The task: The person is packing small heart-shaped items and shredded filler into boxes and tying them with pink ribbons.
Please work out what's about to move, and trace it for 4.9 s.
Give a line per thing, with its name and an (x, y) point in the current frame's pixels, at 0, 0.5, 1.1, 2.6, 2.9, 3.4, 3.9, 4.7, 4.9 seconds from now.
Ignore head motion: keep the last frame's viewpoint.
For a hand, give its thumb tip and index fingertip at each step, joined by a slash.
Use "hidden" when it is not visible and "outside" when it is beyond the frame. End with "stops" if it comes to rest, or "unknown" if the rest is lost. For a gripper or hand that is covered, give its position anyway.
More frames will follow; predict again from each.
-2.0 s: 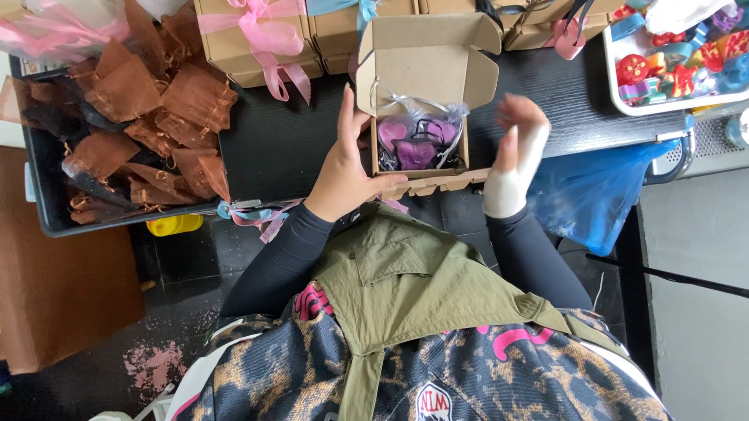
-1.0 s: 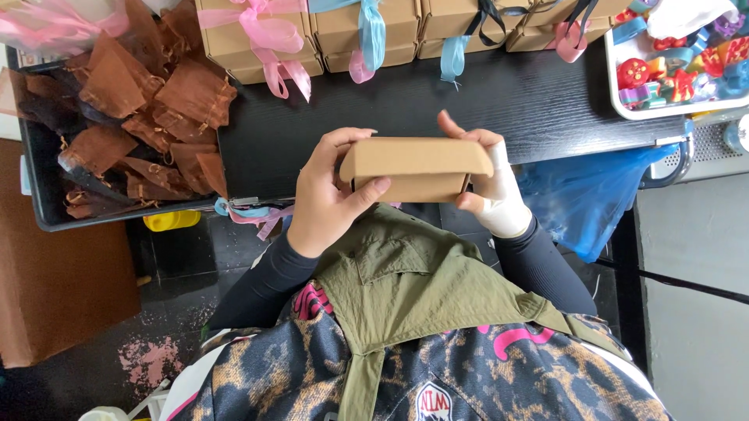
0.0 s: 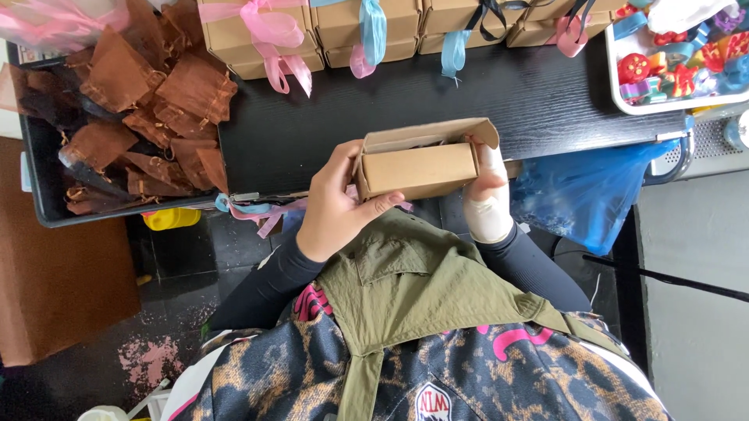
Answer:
small brown cardboard box: (421, 164) (419, 174) (420, 132) (420, 132) (420, 133) (418, 135) (416, 139) (416, 179) (419, 181)
left hand: (403, 196)/(374, 148) (399, 202)/(388, 152) (407, 192)/(392, 146) (402, 195)/(365, 103) (402, 195)/(363, 104) (402, 192)/(330, 102) (394, 184)/(354, 96) (405, 210)/(379, 155) (406, 214)/(380, 160)
right hand: (497, 184)/(472, 125) (444, 223)/(461, 159) (476, 71)/(470, 64) (448, 193)/(465, 173) (424, 195)/(442, 171) (427, 180)/(440, 169) (475, 171)/(487, 94) (462, 211)/(463, 153) (462, 221)/(465, 157)

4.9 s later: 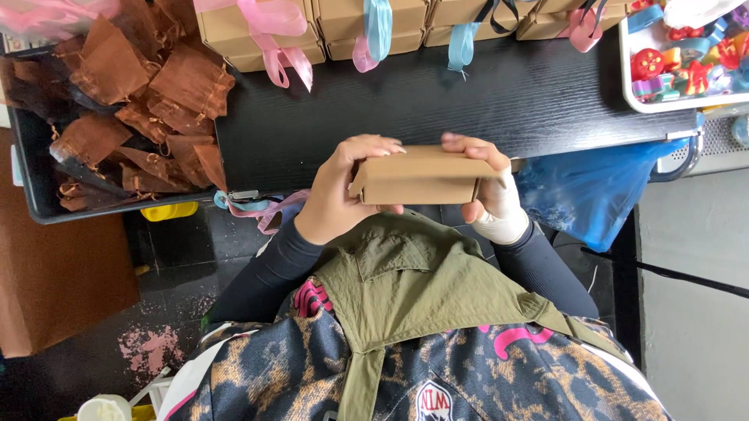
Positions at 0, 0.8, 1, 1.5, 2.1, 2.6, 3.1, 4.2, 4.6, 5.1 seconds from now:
small brown cardboard box: (421, 175) (418, 149) (417, 137) (418, 128) (420, 127) (421, 129) (420, 129) (416, 177) (415, 162) (415, 162)
left hand: (408, 209)/(381, 153) (402, 186)/(385, 118) (406, 189)/(372, 116) (401, 189)/(370, 108) (404, 191)/(368, 106) (406, 190)/(369, 107) (406, 185)/(359, 111) (400, 206)/(385, 155) (397, 193)/(351, 110) (397, 189)/(392, 171)
right hand: (465, 217)/(469, 151) (447, 162)/(457, 139) (477, 102)/(489, 71) (409, 186)/(406, 152) (400, 188)/(411, 138) (407, 186)/(420, 141) (485, 154)/(491, 154) (461, 205)/(460, 153) (436, 198)/(499, 93) (439, 188)/(453, 170)

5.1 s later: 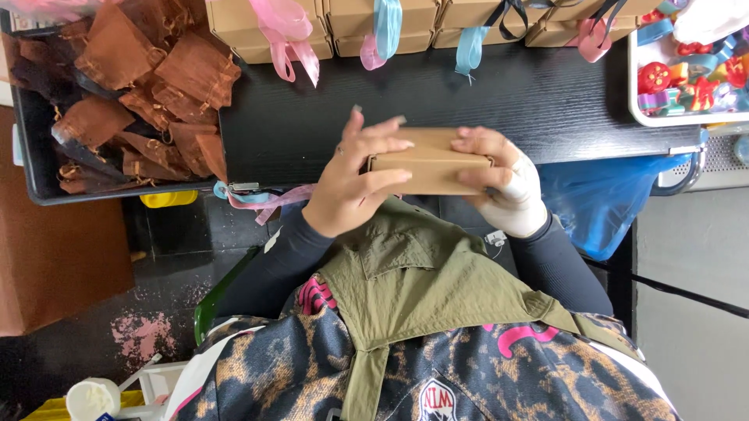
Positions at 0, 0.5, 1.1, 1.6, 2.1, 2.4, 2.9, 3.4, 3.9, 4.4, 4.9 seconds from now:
small brown cardboard box: (429, 161) (402, 127) (409, 110) (416, 104) stops
left hand: (406, 188)/(405, 170) (402, 173)/(404, 134) (225, 190)/(205, 197) (235, 192)/(219, 198) (229, 194)/(220, 197) (221, 189)/(218, 192) (216, 185)/(205, 188) (228, 200)/(216, 192) (228, 180)/(214, 188) (213, 182)/(209, 177) (224, 190)/(217, 182)
right hand: (448, 190)/(465, 172) (417, 182)/(420, 143) (440, 138)/(450, 117) (446, 134)/(457, 117) (453, 132)/(461, 113) (451, 131)/(462, 113) (454, 130)/(461, 115) (454, 130)/(464, 112) (455, 132)/(466, 114) (460, 126)/(468, 106) (328, 189)/(314, 180)

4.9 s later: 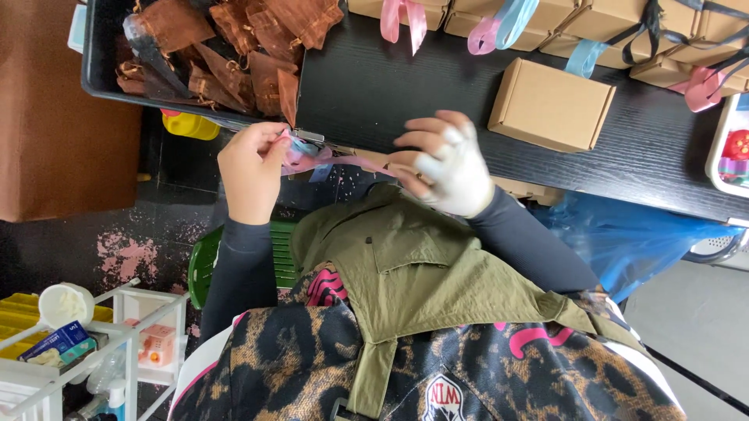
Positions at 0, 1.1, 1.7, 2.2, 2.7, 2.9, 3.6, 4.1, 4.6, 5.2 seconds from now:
small brown cardboard box: (552, 105) (552, 105) (552, 105) (552, 105) (552, 105) (552, 105) (552, 105) (552, 105) (558, 124) (566, 130)
pink satin ribbon: (339, 161) (299, 144) (281, 128) (274, 163) (297, 183) (358, 184) (554, 202) (517, 189) (452, 200) (450, 175)
left hand: (288, 138)/(283, 127) (273, 122)/(264, 117) (255, 91)/(237, 90) (245, 125)/(241, 122) (286, 210)/(291, 203) (345, 187)/(350, 183) (400, 211)/(403, 181) (391, 171)/(400, 167) (389, 195)/(425, 180) (455, 157)/(470, 159)
right hand: (400, 168)/(395, 156) (301, 145)/(305, 131) (297, 145)/(296, 124) (304, 142)/(294, 119) (319, 167)/(303, 129) (354, 188)/(323, 167) outside/(728, 254) (666, 214)/(674, 221) (533, 171)/(587, 103) (525, 181)/(603, 134)

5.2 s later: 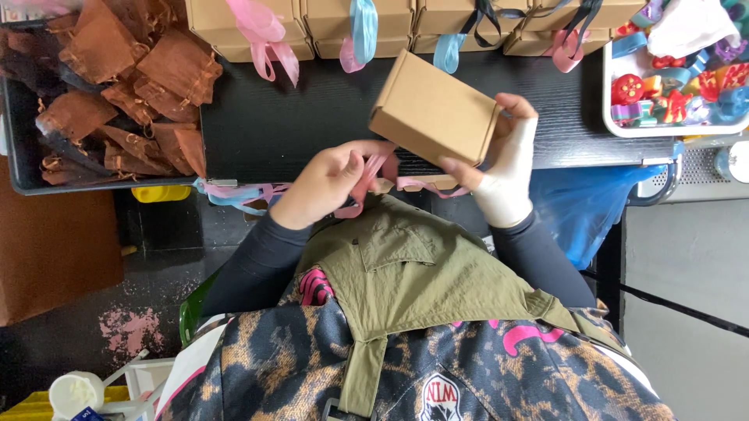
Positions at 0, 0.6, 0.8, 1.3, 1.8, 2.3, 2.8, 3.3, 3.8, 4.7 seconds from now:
small brown cardboard box: (434, 111) (398, 175) (378, 176) (387, 137) (393, 141) (393, 141) (395, 143) (394, 146) (391, 144) (387, 135)
pink satin ribbon: (372, 175) (405, 155) (417, 148) (445, 131) (437, 131) (443, 146) (465, 118) (479, 124) (477, 137) (416, 126)
left hand: (365, 159)/(392, 156) (361, 152)/(382, 120) (351, 150)/(379, 120) (372, 121)/(352, 83) (376, 128)/(326, 43) (442, 173)/(434, 64) (417, 197)/(448, 110) (414, 202)/(447, 128) (413, 199)/(435, 130) (423, 125)/(437, 92)
right hand: (440, 164)/(494, 103) (446, 150)/(409, 135) (436, 173)/(420, 175) (466, 127)/(465, 138) (443, 146)/(455, 111) (444, 119)/(433, 116) (497, 100)/(490, 106) (549, 110)/(541, 114) (567, 156)/(585, 113) (399, 174)/(399, 163)

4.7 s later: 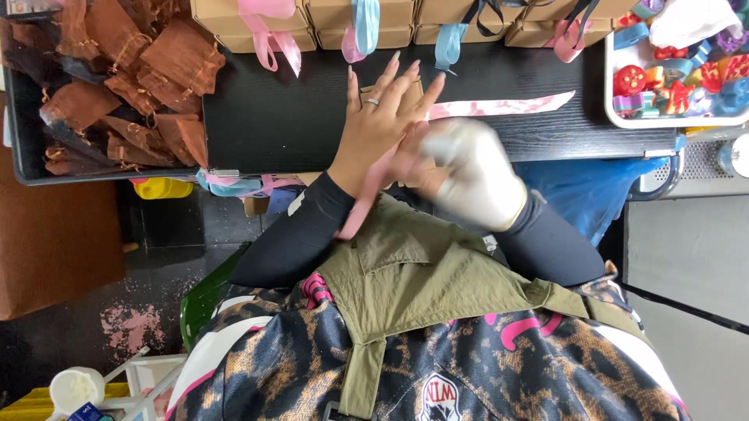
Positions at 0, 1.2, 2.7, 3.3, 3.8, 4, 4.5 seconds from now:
small brown cardboard box: (392, 129) (416, 147) (454, 163) (467, 151) (531, 90) (480, 116) (418, 162)
pink satin ribbon: (421, 119) (405, 141) (438, 159) (448, 144) (487, 110) (500, 110) (418, 168)
left hand: (428, 119)/(442, 85) (391, 132)/(411, 108) (371, 146)/(382, 116) (406, 192)/(408, 188) (427, 188)/(437, 183) (402, 212)/(436, 200) (410, 178)/(391, 113)
right hand: (404, 167)/(404, 156) (439, 119)/(448, 110) (501, 164)/(491, 185) (501, 168)/(465, 144) (516, 137)/(484, 150) (533, 143)/(501, 123) (469, 167)/(481, 183)

